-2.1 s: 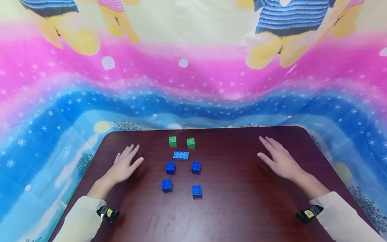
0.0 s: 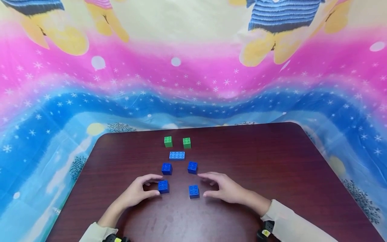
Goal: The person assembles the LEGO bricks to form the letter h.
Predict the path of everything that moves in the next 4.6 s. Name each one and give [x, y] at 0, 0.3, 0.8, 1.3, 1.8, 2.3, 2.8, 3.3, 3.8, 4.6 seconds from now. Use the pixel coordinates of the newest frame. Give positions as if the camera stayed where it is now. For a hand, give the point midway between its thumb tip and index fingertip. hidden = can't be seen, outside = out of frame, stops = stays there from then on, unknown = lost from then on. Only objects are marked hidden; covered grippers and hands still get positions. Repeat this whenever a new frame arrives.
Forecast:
dark blue square brick: [164, 187] [164, 187] [164, 187] [164, 187] [164, 187] [164, 186] [170, 185] [186, 187] [200, 185] [212, 185]
dark blue square brick: [194, 192] [194, 192] [194, 192] [194, 192] [194, 191] [196, 188] [203, 184] [211, 182] [216, 179] [216, 180]
left hand: [163, 185] [165, 186] [165, 187] [165, 187] [165, 187] [165, 186] [171, 185] [188, 187] [202, 185] [215, 184]
right hand: [203, 186] [199, 185] [194, 188] [190, 188] [191, 192] [193, 189] [201, 185] [209, 182] [214, 179] [215, 181]

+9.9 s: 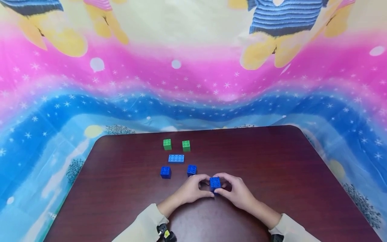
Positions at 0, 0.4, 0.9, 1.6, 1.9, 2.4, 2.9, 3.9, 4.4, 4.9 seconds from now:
dark blue square brick: [215, 190] [214, 191] [215, 191] [225, 186] [230, 184] [237, 181] stops
dark blue square brick: [215, 183] [216, 183] [216, 182] [227, 179] [232, 177] [240, 173] stops
left hand: [217, 190] [211, 189] [200, 186] [172, 175] [166, 170] stops
right hand: [215, 185] [216, 185] [217, 185] [228, 180] [234, 178] [241, 175] [243, 174] [246, 171] [237, 168] [218, 172]

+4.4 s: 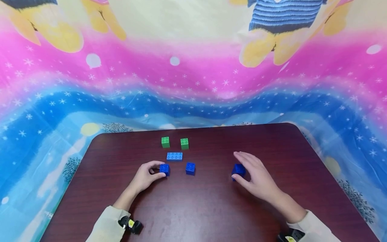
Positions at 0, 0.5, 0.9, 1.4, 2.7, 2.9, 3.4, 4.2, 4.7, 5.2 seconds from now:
dark blue square brick: [164, 170] [165, 170] [165, 170] [165, 170] [165, 170] [165, 170] [165, 170] [168, 173] [172, 176] [178, 178]
left hand: [166, 169] [167, 170] [166, 170] [166, 170] [166, 170] [166, 170] [166, 170] [171, 175] [175, 177] [180, 179]
right hand: [235, 166] [217, 170] [206, 174] [200, 171] [192, 168] [192, 168] [193, 170] [197, 170] [197, 170] [194, 172]

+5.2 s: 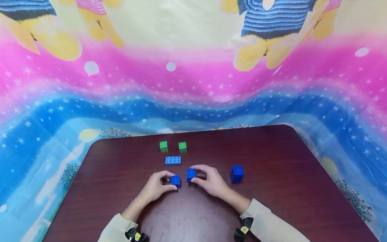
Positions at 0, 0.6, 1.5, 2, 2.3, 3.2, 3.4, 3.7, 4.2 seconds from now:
dark blue square brick: [176, 182] [182, 184] [186, 187] stops
left hand: [178, 183] [185, 185] [188, 186] stops
right hand: [192, 175] [190, 177] [188, 179] [187, 178] [186, 180] stops

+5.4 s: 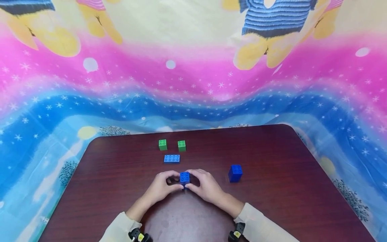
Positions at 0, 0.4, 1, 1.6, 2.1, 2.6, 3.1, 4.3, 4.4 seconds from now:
dark blue square brick: [184, 186] [186, 185] [192, 185] [196, 184] [198, 184] [201, 182] [204, 181] [212, 181] [212, 180]
dark blue square brick: [184, 177] [186, 177] [192, 177] [195, 177] [197, 176] [201, 174] [204, 173] [210, 173] [211, 173]
left hand: [185, 182] [186, 182] [191, 183] [194, 183] [197, 182] [200, 180] [203, 179] [210, 179] [210, 179]
right hand: [186, 180] [188, 180] [196, 180] [217, 169] [237, 163] [238, 166] [237, 170] [232, 169] [232, 169]

